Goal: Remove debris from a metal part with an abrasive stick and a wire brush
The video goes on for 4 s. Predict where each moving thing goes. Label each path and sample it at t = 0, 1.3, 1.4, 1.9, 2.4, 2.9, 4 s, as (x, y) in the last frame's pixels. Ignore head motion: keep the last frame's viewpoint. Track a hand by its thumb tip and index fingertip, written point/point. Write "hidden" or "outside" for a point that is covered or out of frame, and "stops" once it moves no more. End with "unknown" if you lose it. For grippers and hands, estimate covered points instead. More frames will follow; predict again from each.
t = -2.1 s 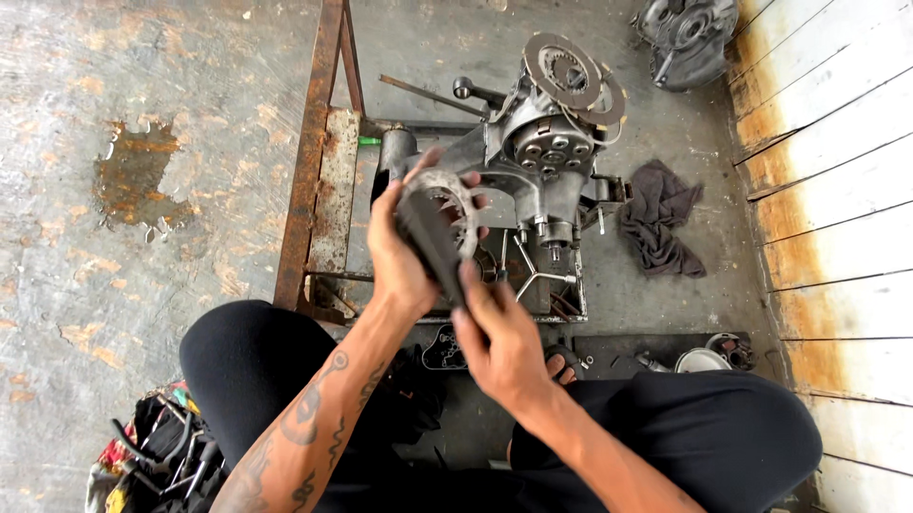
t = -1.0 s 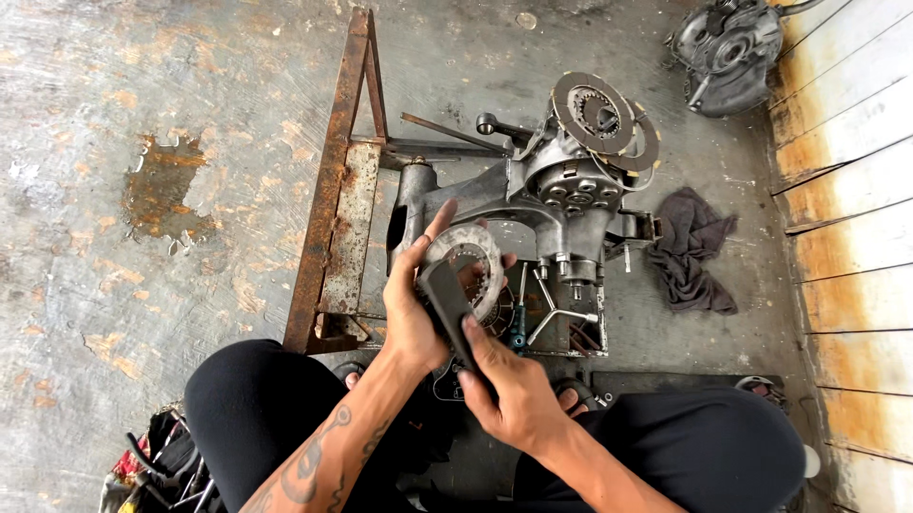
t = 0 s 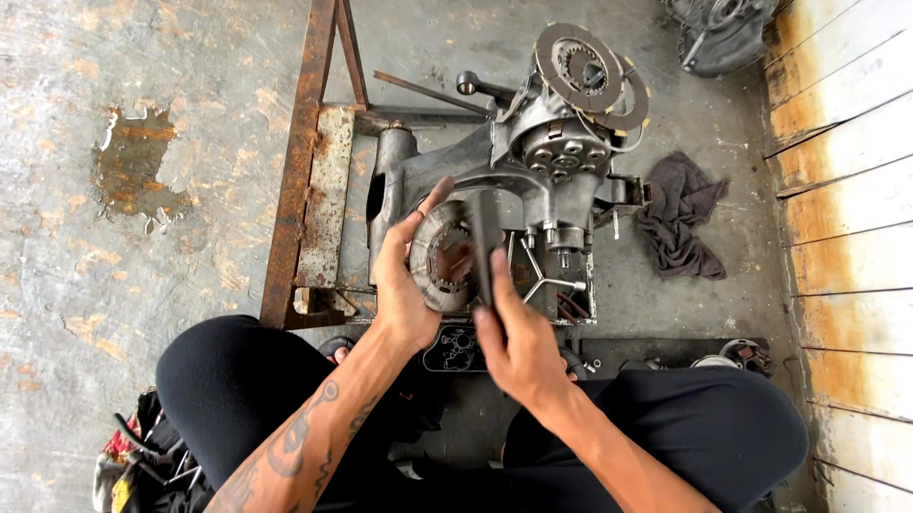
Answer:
toothed steel clutch ring: (448, 256) (442, 252) (447, 248) (497, 253) (480, 261) (449, 250) (451, 250)
dark-handled wire brush: (488, 264) (459, 263) (502, 245) (565, 265) (545, 271) (467, 270) (489, 252)
left hand: (419, 221)/(448, 187) (408, 220)/(450, 183) (405, 222)/(447, 187) (445, 216)/(471, 203) (421, 212)/(502, 212) (411, 217)/(459, 192) (406, 212)/(451, 179)
right hand: (482, 318)/(504, 260) (466, 326)/(465, 273) (497, 295)/(504, 238) (507, 286)/(511, 289) (508, 277)/(519, 280) (472, 313)/(482, 260) (483, 304)/(494, 248)

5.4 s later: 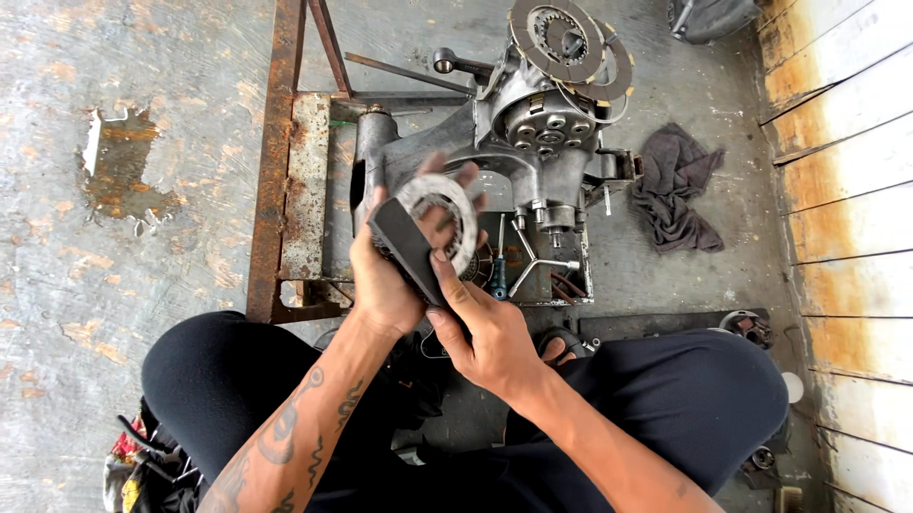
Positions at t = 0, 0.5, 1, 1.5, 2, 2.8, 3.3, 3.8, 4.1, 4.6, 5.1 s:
toothed steel clutch ring: (434, 225) (409, 212) (405, 208) (430, 236) (408, 217) (436, 231) (403, 211) (424, 220) (421, 222) (451, 230) (428, 216)
dark-handled wire brush: (419, 262) (453, 238) (431, 248) (445, 242) (423, 282) (444, 253) (446, 259) (453, 240) (466, 236) (442, 262) (531, 251)
left hand: (367, 186)/(444, 152) (335, 182)/(407, 140) (354, 172)/(412, 136) (382, 192)/(437, 162) (343, 178)/(421, 144) (352, 193)/(449, 161) (338, 179)/(408, 138) (344, 189)/(428, 149) (337, 189)/(426, 151) (386, 195)/(456, 208) (388, 196)/(434, 146)
right hand: (437, 312)/(431, 254) (455, 289)/(458, 234) (447, 298)/(448, 243) (454, 289)/(460, 228) (438, 324)/(436, 265) (452, 302)/(460, 240) (452, 311)/(454, 253) (459, 292)/(469, 235) (467, 290)/(474, 233) (453, 305)/(461, 246) (488, 268)/(491, 256)

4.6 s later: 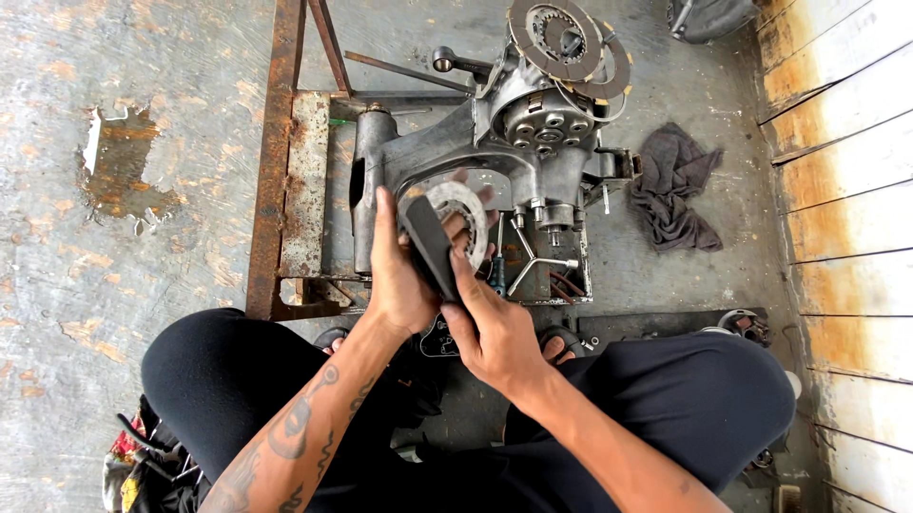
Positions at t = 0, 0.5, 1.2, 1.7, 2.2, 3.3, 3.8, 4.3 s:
toothed steel clutch ring: (449, 228) (426, 213) (453, 238) (462, 242) (439, 232) (457, 241) (442, 242) (431, 224)
dark-handled wire brush: (439, 259) (529, 248) (531, 252) (534, 244) (441, 265) (512, 254) (458, 246) (432, 273)
left hand: (384, 193)/(454, 206) (386, 193)/(432, 144) (409, 210)/(453, 168) (420, 211)/(483, 171) (396, 198)/(445, 166) (393, 174)/(490, 186) (403, 201)/(456, 183) (354, 188)/(445, 174)
right hand: (451, 303)/(459, 243) (486, 265)/(489, 254) (497, 258)/(497, 275) (501, 256)/(503, 270) (464, 297)/(471, 241) (481, 273)/(488, 292) (466, 290)/(467, 240) (457, 308)/(456, 256)

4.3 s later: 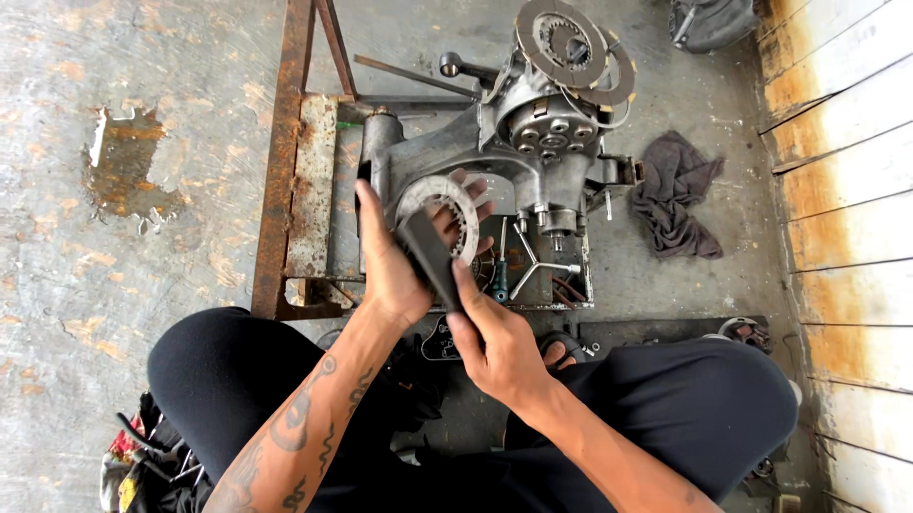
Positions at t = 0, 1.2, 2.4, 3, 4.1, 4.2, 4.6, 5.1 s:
toothed steel clutch ring: (437, 225) (430, 202) (458, 237) (449, 238) (432, 196) (433, 194) (415, 215) (453, 237)
dark-handled wire brush: (438, 274) (447, 264) (532, 260) (508, 263) (451, 278) (450, 270) (526, 267) (507, 285)
left hand: (363, 188)/(451, 176) (412, 184)/(412, 125) (423, 190)/(483, 176) (405, 196)/(437, 164) (420, 195)/(450, 157) (421, 187)/(446, 158) (367, 174)/(429, 149) (398, 196)/(469, 174)
right hand: (463, 309)/(462, 257) (468, 302)/(457, 257) (502, 268)/(521, 296) (483, 269)/(482, 297) (467, 308)/(454, 263) (460, 311)/(453, 255) (488, 273)/(500, 303) (477, 277)/(492, 304)

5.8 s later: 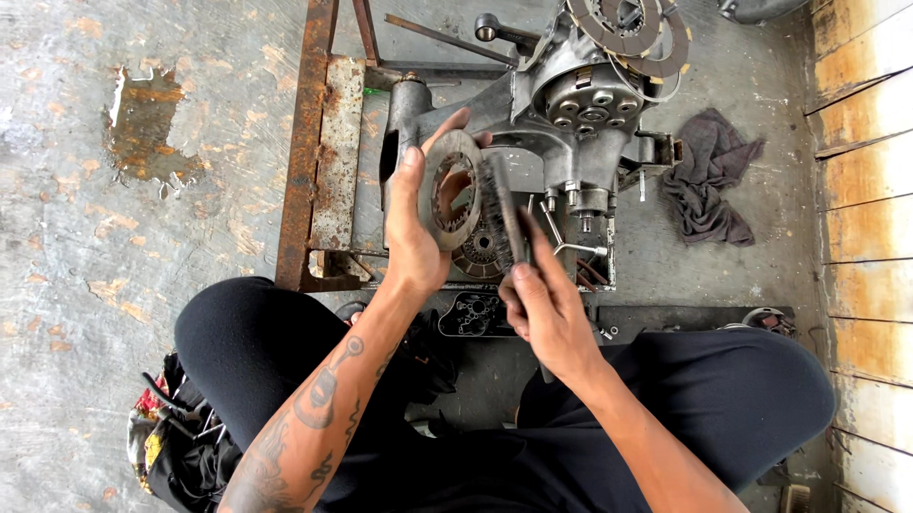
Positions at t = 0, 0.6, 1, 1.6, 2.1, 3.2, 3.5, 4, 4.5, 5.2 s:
toothed steel clutch ring: (452, 191) (491, 177) (467, 172) (490, 215) (514, 219) (473, 170) (452, 187) (484, 228) (455, 189) (485, 181)
dark-handled wire brush: (514, 249) (512, 290) (489, 244) (561, 258) (550, 269) (487, 242) (559, 266) (532, 279) (517, 259) (491, 251)
left hand: (418, 158)/(462, 115) (469, 191)/(489, 111) (456, 151)/(431, 110) (457, 152)/(515, 144) (506, 200)/(514, 129) (451, 154)/(404, 116) (404, 147)/(452, 115) (442, 179)/(513, 141) (404, 170)/(467, 108) (484, 169)/(414, 126)
right hand: (522, 264)/(521, 213) (519, 281)/(480, 251) (496, 284)/(495, 227) (521, 259)/(536, 286) (526, 260)/(525, 279) (498, 276)/(496, 224) (523, 262)/(522, 289) (501, 275)/(516, 302) (532, 283)/(532, 220) (490, 284)/(496, 226)

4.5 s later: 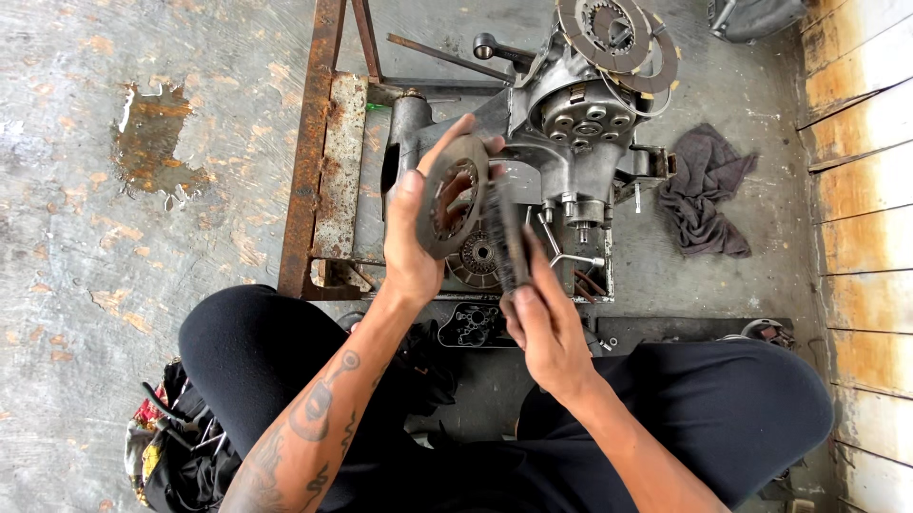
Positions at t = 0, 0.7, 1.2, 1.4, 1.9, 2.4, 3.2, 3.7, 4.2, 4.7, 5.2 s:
toothed steel clutch ring: (454, 195) (484, 189) (485, 212) (502, 229) (496, 227) (511, 221) (510, 196) (480, 185) (500, 236) (478, 209) (500, 198)
dark-handled wire brush: (514, 264) (489, 257) (565, 265) (560, 266) (549, 273) (540, 282) (507, 293) (499, 249) (556, 268) (534, 258) (514, 298)
left hand: (404, 176)/(465, 118) (481, 177)/(415, 137) (438, 164)/(488, 155) (479, 178)/(523, 171) (471, 188)/(514, 158) (533, 246)/(513, 152) (494, 212)/(462, 119) (478, 165)/(466, 129) (476, 189)/(526, 166) (470, 213)/(487, 130) (500, 206)/(463, 109)
right hand: (528, 287)/(529, 227) (488, 289)/(494, 232) (525, 266)/(526, 279) (522, 268)/(534, 288) (521, 264)/(525, 288) (518, 269)/(525, 300) (518, 297)/(495, 252) (502, 276)/(517, 221) (524, 261)/(535, 284) (513, 267)/(510, 265) (533, 280)/(491, 249)

